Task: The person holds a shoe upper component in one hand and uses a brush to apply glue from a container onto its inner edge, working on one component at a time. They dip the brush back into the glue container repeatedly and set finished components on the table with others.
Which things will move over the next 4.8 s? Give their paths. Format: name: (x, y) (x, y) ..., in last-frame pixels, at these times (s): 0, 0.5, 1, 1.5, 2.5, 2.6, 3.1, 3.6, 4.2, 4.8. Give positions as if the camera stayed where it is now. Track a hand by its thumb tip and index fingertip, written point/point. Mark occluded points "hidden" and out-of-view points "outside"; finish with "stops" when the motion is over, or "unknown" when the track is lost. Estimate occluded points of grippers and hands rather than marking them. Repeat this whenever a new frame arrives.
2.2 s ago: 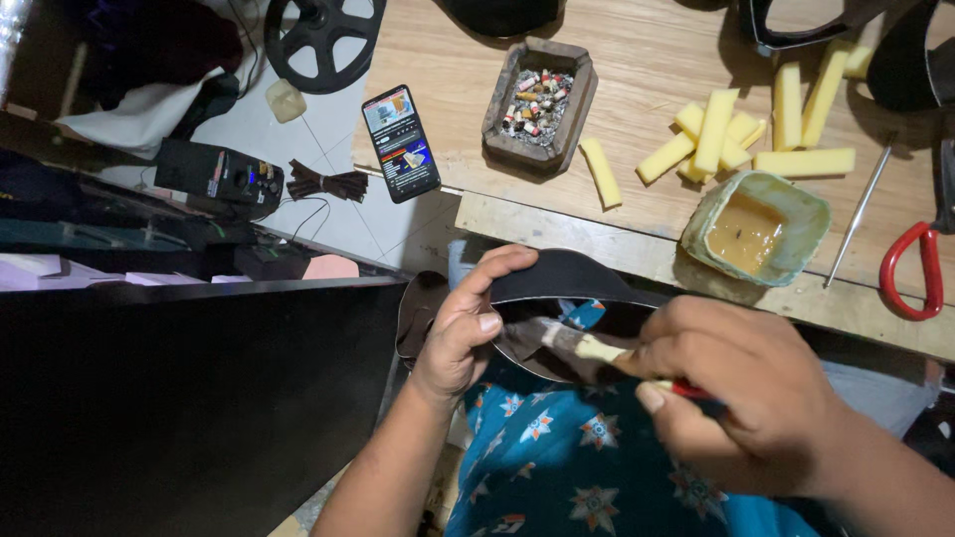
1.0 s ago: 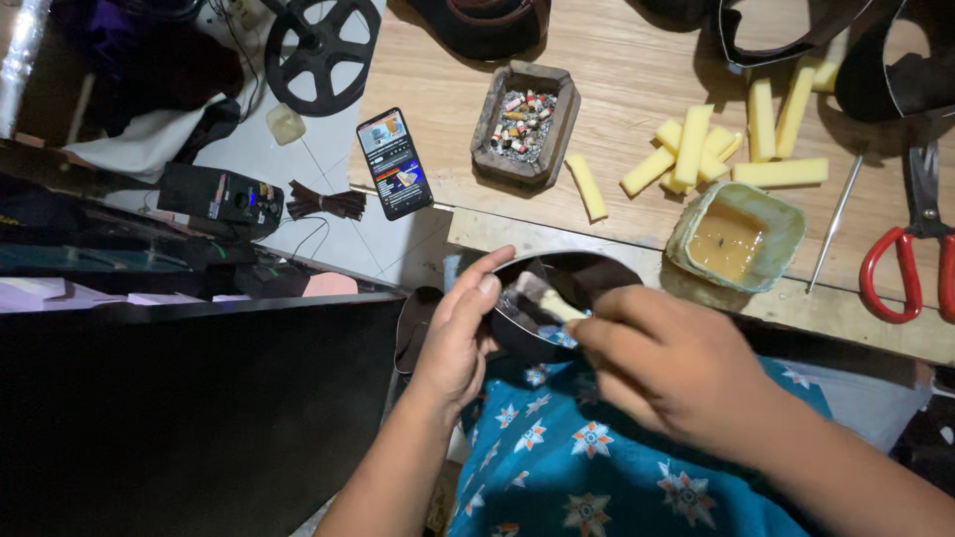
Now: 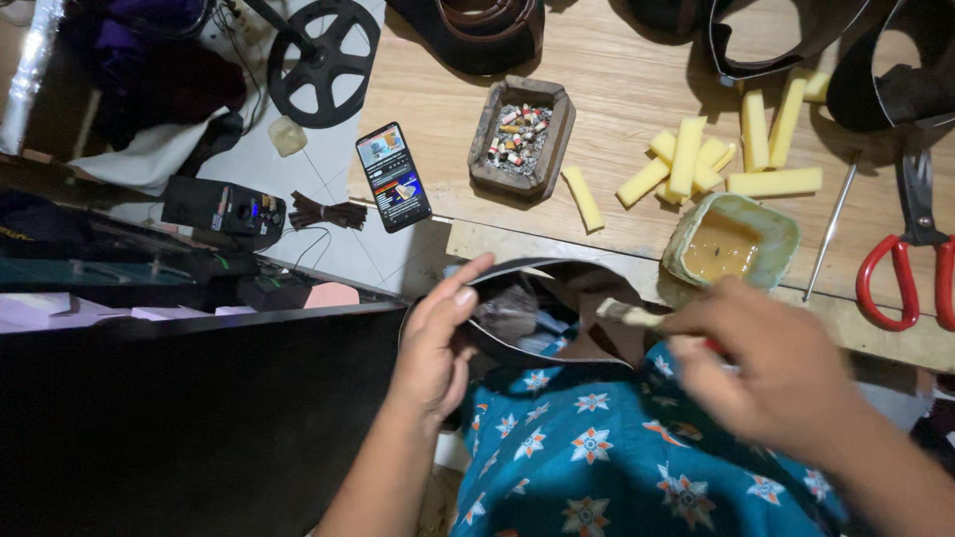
glue brush with red-tipped handle: (642, 318) (879, 219) (876, 230) (858, 240) (837, 233) (836, 232) (828, 227) (835, 228) (768, 237) (670, 251)
black and brown leather shoe upper: (552, 310) (495, 181) outside outside stops
black and brown leather shoe upper: (470, 30) (470, 30) (470, 30) (470, 30) outside outside outside outside (614, 282) (658, 382)
left hand: (469, 294)/(492, 261) (369, 242)/(421, 213) (418, 19)/outside outside (541, 55)/(527, 47) (541, 48)/(529, 44) (546, 74)/(546, 45) (563, 57)/(546, 48) (582, 260)/(577, 239) (527, 236)/(568, 229)
right hand: (680, 357)/(681, 334) (878, 250)/(877, 232) (848, 238)/(861, 244) (836, 242)/(849, 246) (817, 237)/(835, 238) (816, 235)/(836, 235) (811, 229)/(834, 227) (817, 228)/(837, 226) (741, 253)/(737, 244) (638, 284)/(659, 272)

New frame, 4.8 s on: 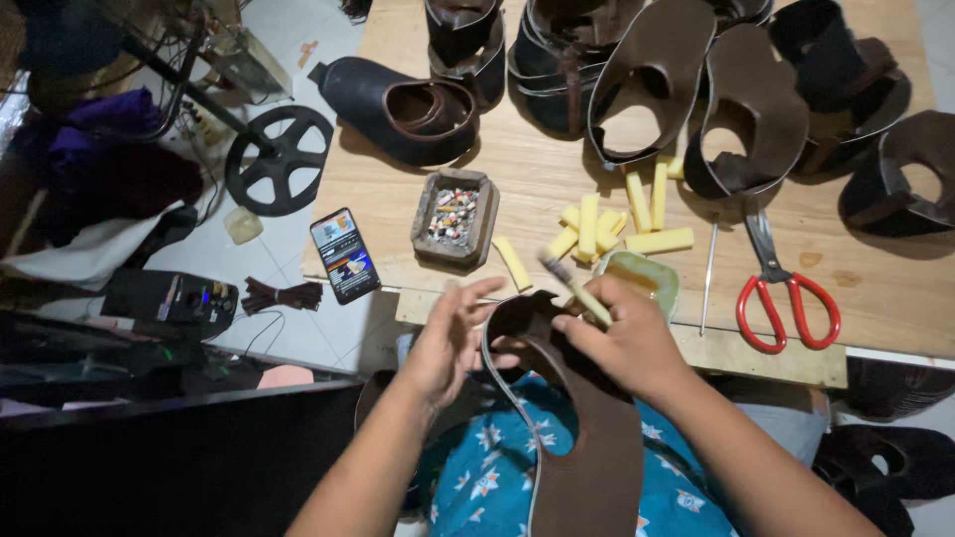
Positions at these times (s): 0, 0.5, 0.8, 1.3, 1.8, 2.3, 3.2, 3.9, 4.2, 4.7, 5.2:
glue brush with red-tipped handle: (585, 297) (543, 332) (537, 378) (551, 379) (502, 281) (484, 318) (512, 360) (661, 297) (699, 285) (501, 367) (490, 361)
black and brown leather shoe upper: (570, 400) (563, 421) (562, 423) (543, 435) (425, 323) (444, 346) (457, 369) (477, 356) (478, 352) (473, 353) (467, 353)
left hand: (463, 292)/(501, 285) (494, 327)/(528, 311) (488, 323)/(526, 318) (496, 333)/(522, 361) (451, 338)/(387, 267) (476, 376)/(418, 328) (406, 347)/(404, 313) (421, 331)/(428, 304) (418, 325)/(434, 303) (434, 340)/(457, 305) (430, 334)/(444, 309)
right hand: (562, 327)/(579, 315) (554, 349)/(529, 314) (542, 364)/(529, 335) (522, 374)/(515, 360) (464, 298)/(455, 299) (458, 352)/(457, 345) (538, 384)/(510, 352) (648, 303)/(654, 286) (706, 330)/(710, 305) (519, 396)/(510, 371) (512, 396)/(507, 373)

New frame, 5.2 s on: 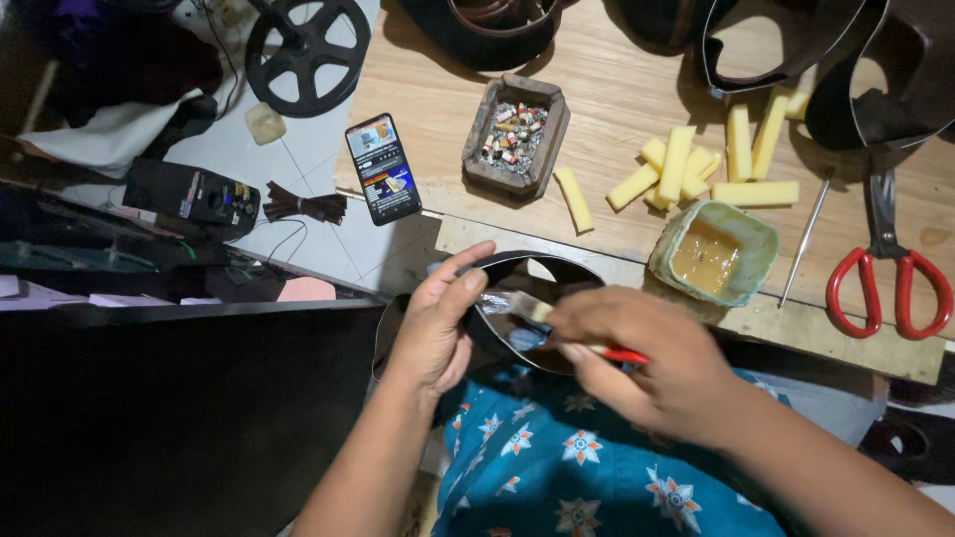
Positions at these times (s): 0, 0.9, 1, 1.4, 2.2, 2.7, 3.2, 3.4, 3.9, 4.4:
glue brush with red-tipped handle: (555, 319) (557, 312) (582, 337) (781, 257) (643, 325) (629, 320) (633, 328) (620, 316) (578, 304) (564, 305)
black and brown leather shoe upper: (534, 309) (524, 315) (533, 322) (534, 311) (558, 314) (552, 312) (549, 311) (546, 310) (539, 316) (536, 317)
left hand: (479, 276)/(494, 249) (494, 271)/(518, 273) (509, 283)/(533, 284) (477, 285)/(495, 264) (505, 271)/(523, 252) (499, 271)/(515, 248) (499, 272)/(515, 253) (498, 276)/(508, 250) (506, 270)/(520, 257) (509, 284)/(517, 254)
right hand: (575, 361)/(574, 335) (564, 368)/(560, 339) (582, 367)/(584, 339) (818, 258)/(825, 249) (663, 365)/(661, 341) (630, 354)/(633, 329) (620, 338)/(632, 322) (626, 352)/(628, 327) (587, 376)/(580, 348) (571, 350)/(565, 316)

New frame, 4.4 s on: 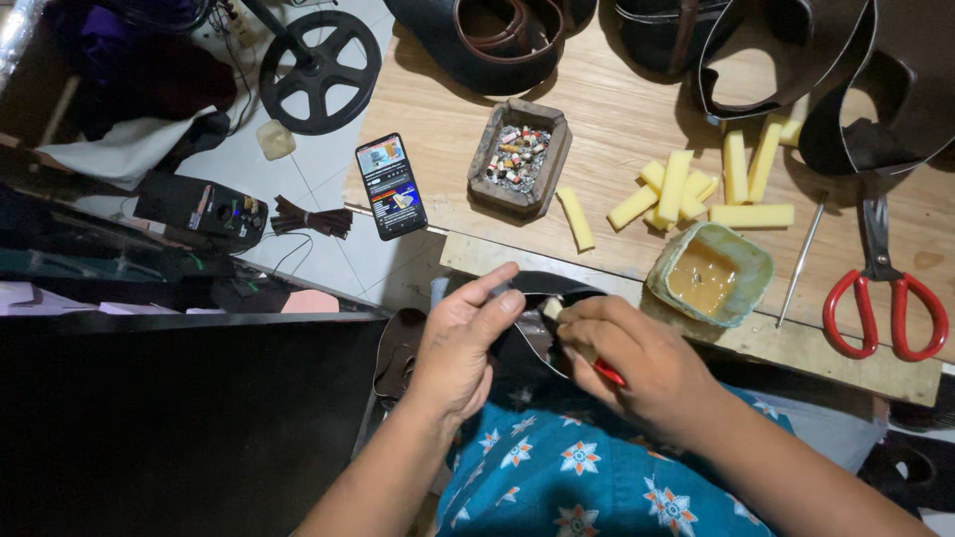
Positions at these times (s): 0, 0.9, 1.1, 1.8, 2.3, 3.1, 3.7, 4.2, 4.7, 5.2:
glue brush with red-tipped handle: (564, 319) (644, 363) (770, 285) (682, 356) (645, 364) (606, 349) (591, 358) (598, 370) (576, 347) (734, 296)
black and brown leather shoe upper: (537, 331) (544, 313) (543, 322) (575, 333) (564, 327) (567, 315) (567, 327) (561, 327) stops
left hand: (511, 298)/(520, 269) (487, 326)/(502, 259) (475, 321)/(486, 261) (505, 304)/(533, 264) (505, 319)/(525, 265) (536, 341)/(537, 262) (528, 307)/(534, 256) (507, 309)/(523, 264) (510, 293)/(526, 264) (462, 279)/(495, 258)
right hand: (571, 364)/(565, 330) (633, 372)/(650, 356) (751, 295)/(768, 286) (693, 387)/(698, 360) (642, 375)/(645, 356) (612, 358)/(604, 341) (598, 385)/(599, 367) (606, 395)/(602, 376) (585, 381)/(582, 359) (728, 296)/(741, 281)

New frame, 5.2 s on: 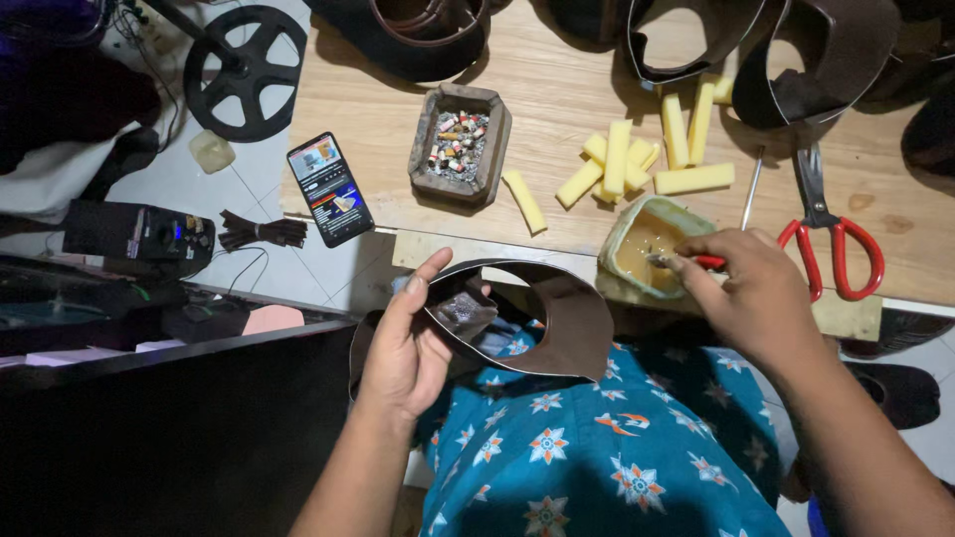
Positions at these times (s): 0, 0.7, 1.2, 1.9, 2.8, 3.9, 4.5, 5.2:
glue brush with red-tipped handle: (686, 261) (545, 316) (530, 322) (533, 359) (698, 249) (510, 313) (531, 310) (705, 262)
black and brown leather shoe upper: (519, 318) (524, 323) (530, 337) (517, 336) (522, 327) (522, 324) (507, 320) (485, 321)
left hand: (415, 280)/(449, 253) (431, 292)/(470, 256) (431, 299)/(474, 260) (434, 306)/(459, 264) (417, 289)/(452, 271) (442, 306)/(471, 272) (425, 294)/(464, 272) (379, 298)/(417, 275)
right hand: (681, 261)/(692, 246) (581, 325)/(567, 304) (564, 297)/(547, 301) (572, 342)/(551, 341) (704, 245)/(716, 243) (532, 306)/(516, 309) (547, 308)/(548, 302) (726, 281)/(734, 266)

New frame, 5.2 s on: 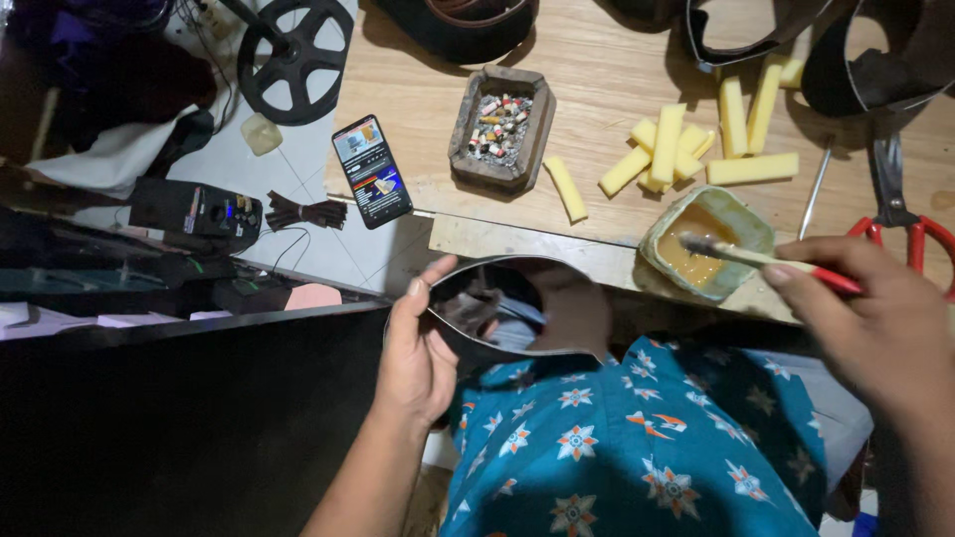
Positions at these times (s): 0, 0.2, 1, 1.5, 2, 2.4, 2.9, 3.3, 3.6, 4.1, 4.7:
glue brush with red-tipped handle: (758, 260) (719, 259) (542, 294) (554, 282) (560, 285) (571, 278) (523, 315) (526, 339) (535, 315) (557, 319) (505, 287)
black and brown leather shoe upper: (518, 310) (515, 308) (541, 304) (523, 312) (537, 318) (535, 332) (505, 315) (499, 308) (486, 337) (492, 334) (493, 345)
left hand: (414, 282)/(452, 260) (416, 279)/(450, 253) (461, 294)/(490, 257) (444, 296)/(478, 266) (477, 309)/(488, 273) (443, 295)/(476, 268) (429, 275)/(449, 248) (441, 266)/(455, 248) (437, 251)/(461, 254) (448, 246)/(465, 267) (468, 244)/(491, 273)
right hand: (781, 281)/(790, 265) (732, 273)/(740, 252) (560, 286)/(541, 286) (592, 277)/(570, 277) (590, 277)/(566, 274) (615, 282)/(602, 269) (566, 357)/(548, 334) (558, 377)/(549, 356) (569, 360)/(566, 332) (584, 345)/(580, 326) (536, 314)/(518, 287)

